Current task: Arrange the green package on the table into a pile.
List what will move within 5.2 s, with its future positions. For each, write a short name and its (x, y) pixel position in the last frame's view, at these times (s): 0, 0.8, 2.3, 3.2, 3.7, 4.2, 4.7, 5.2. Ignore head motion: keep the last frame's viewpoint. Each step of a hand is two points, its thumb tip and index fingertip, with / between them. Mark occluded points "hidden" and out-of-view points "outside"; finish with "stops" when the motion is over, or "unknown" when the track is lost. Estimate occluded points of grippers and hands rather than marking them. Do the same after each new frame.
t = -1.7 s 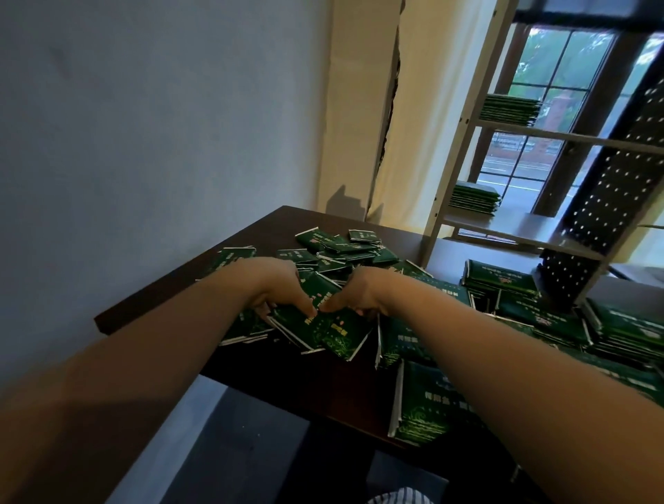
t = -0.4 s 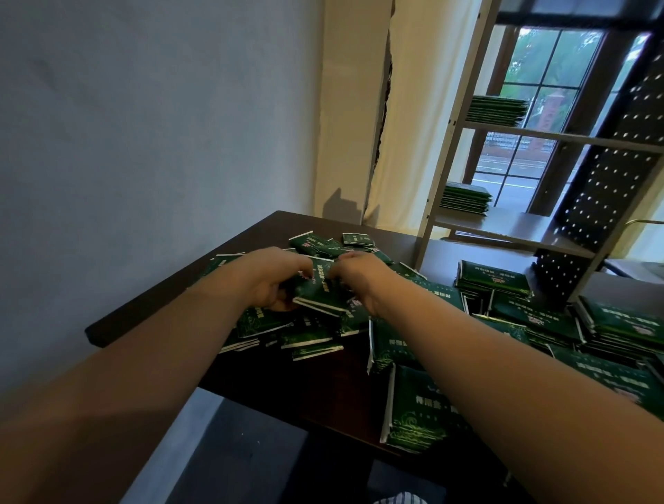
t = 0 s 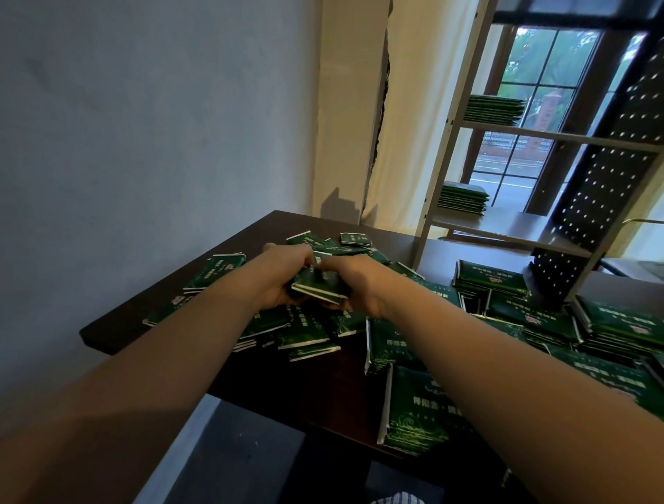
stack of green packets: (320, 281) (333, 238) (349, 247) (341, 230) (332, 252) (330, 260) (331, 257) (308, 371)
left hand: (314, 265)/(295, 250) (330, 231)/(330, 232) (343, 235)/(336, 246) (351, 246)/(334, 220) (330, 292)/(324, 238) (332, 298)/(322, 240) (318, 229)/(318, 235) (288, 342)/(283, 353)
right hand: (314, 269)/(316, 276) (332, 229)/(333, 238) (350, 245)/(358, 252) (343, 251)/(361, 211) (332, 286)/(358, 217) (329, 296)/(330, 253) (335, 257)/(332, 259) (305, 345)/(306, 334)

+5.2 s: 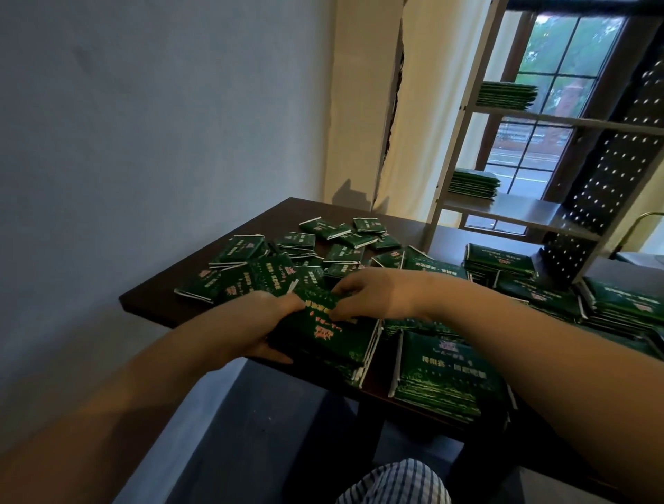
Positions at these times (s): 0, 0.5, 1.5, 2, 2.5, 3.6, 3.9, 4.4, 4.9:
stack of green packets: (368, 225) (368, 225) (368, 225) (368, 225) (368, 222) (363, 238) (358, 242) (362, 233) (371, 242)
left hand: (309, 306)/(303, 317) (315, 300)/(305, 306) (327, 228)/(319, 240) (355, 198)/(350, 209) (337, 189)/(314, 206) (351, 240)/(326, 239) (354, 236)/(327, 234) (362, 229)/(336, 232) (367, 227)/(357, 239)
right hand: (324, 307)/(325, 301) (324, 302)/(324, 298) (333, 248)/(339, 265) (377, 206)/(382, 217) (371, 199)/(386, 214) (365, 228)/(382, 225) (376, 225)/(377, 226) (361, 221)/(374, 222) (362, 222)/(380, 228)

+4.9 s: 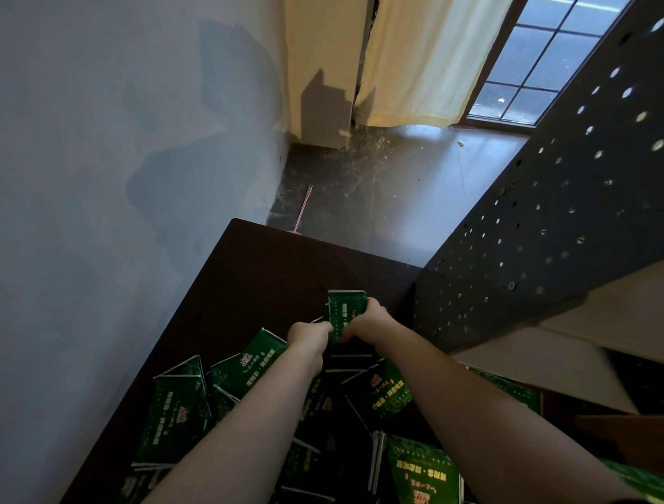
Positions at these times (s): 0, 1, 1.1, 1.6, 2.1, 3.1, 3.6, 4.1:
stack of green packets: (345, 315) (389, 355) (391, 357) (376, 344) (317, 354) (323, 348) (343, 365) (353, 367)
left hand: (339, 331)/(326, 336) (383, 369)/(389, 355) (385, 372)/(391, 358) (370, 349)/(373, 336) (311, 367)/(321, 370) (319, 372)/(329, 351) (333, 395)/(356, 335) (341, 393)/(349, 353)
right hand: (331, 341)/(357, 307) (370, 371)/(382, 376) (373, 376)/(383, 374) (359, 360)/(376, 353) (298, 379)/(319, 371) (313, 385)/(323, 364) (350, 385)/(349, 350) (362, 389)/(370, 357)

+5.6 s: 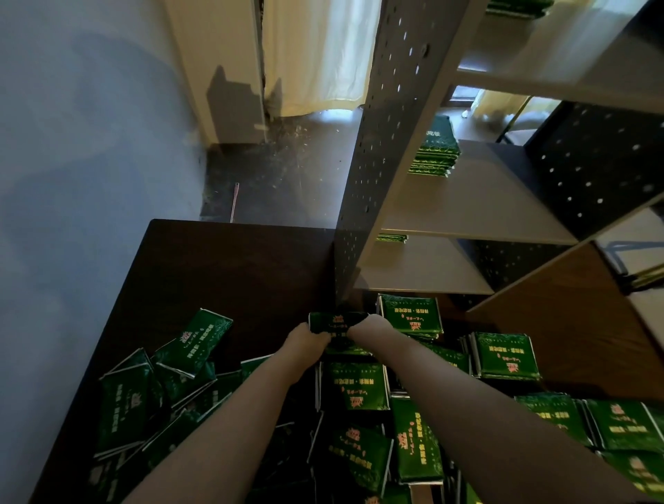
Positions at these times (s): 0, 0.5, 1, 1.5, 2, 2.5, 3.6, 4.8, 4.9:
stack of green packets: (261, 393) (261, 393) (259, 391) (254, 384) (253, 370) (239, 374) (213, 326) (213, 305) (208, 298)
left hand: (328, 334)/(328, 337) (269, 335)/(256, 333) (224, 396)/(214, 383) (213, 403)/(227, 385) (213, 389)/(224, 367) (195, 389)/(193, 372) (206, 342)/(194, 350) (214, 334)/(176, 326) (219, 328)/(167, 302)
right hand: (355, 333)/(359, 334) (307, 328)/(321, 318) (254, 388)/(278, 375) (257, 384)/(272, 372) (255, 383)/(264, 363) (250, 389)/(249, 372) (207, 361)/(207, 349) (211, 324)/(240, 278) (213, 319)/(232, 252)

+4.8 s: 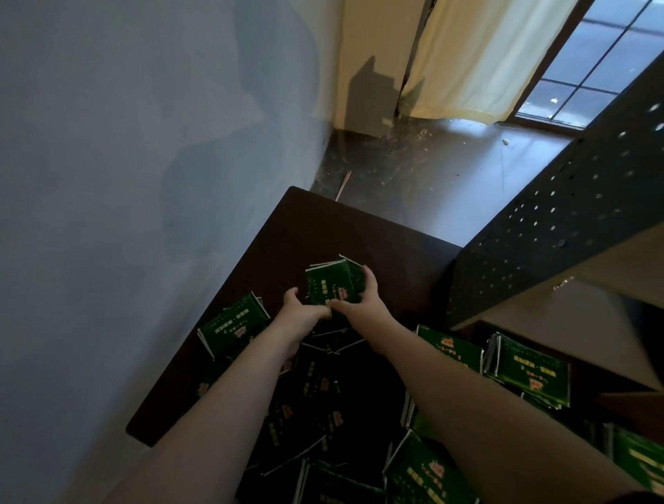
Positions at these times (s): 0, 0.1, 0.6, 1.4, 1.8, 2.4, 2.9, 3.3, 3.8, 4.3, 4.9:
stack of green packets: (333, 283) (334, 275) (341, 302) (359, 313) (355, 313) (355, 306) (367, 319) (364, 323) (367, 327) stops
stack of green packets: (280, 428) (280, 428) (280, 428) (280, 428) (280, 428) (280, 428) (280, 428) (280, 428) (277, 429) (283, 385) (276, 384)
left hand: (330, 311)/(294, 290) (338, 308)/(296, 266) (336, 315)/(326, 278) (346, 331)/(347, 291) (344, 332)/(347, 292) (342, 306)/(326, 305) (358, 319)/(339, 311) (330, 312)/(313, 301) (247, 395)/(196, 405) (287, 396)/(260, 392) (289, 395)/(296, 394)
right hand: (331, 301)/(363, 266) (336, 297)/(371, 240) (353, 317)/(354, 281) (372, 335)/(382, 286) (364, 335)/(377, 293) (370, 314)/(383, 310) (375, 332)/(401, 327) (360, 328)/(383, 301) (296, 387)/(346, 366) (280, 397)/(315, 356) (278, 399)/(297, 376)

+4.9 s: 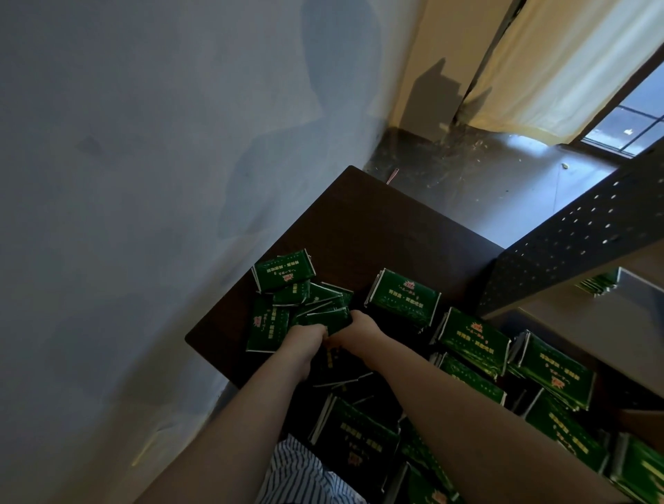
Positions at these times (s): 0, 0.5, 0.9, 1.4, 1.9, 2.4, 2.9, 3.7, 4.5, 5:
stack of green packets: (323, 320) (329, 309) (338, 328) (343, 325) (342, 353) (349, 335) (358, 338) (374, 333) (375, 338) (405, 342)
left hand: (327, 337)/(331, 340) (340, 333)/(316, 282) (344, 338)/(331, 313) (335, 337)/(327, 315) (338, 363)/(308, 337) (353, 362)/(330, 324) (355, 347)/(365, 320) (365, 345)/(355, 308) (374, 324)/(357, 316) (292, 267)/(286, 261)
right hand: (318, 338)/(334, 326) (335, 337)/(337, 302) (352, 338)/(352, 312) (348, 348)/(359, 318) (344, 361)/(365, 340) (358, 354)/(363, 325) (369, 349)/(369, 317) (388, 355)/(406, 326) (386, 323)/(417, 326) (314, 277)/(333, 270)

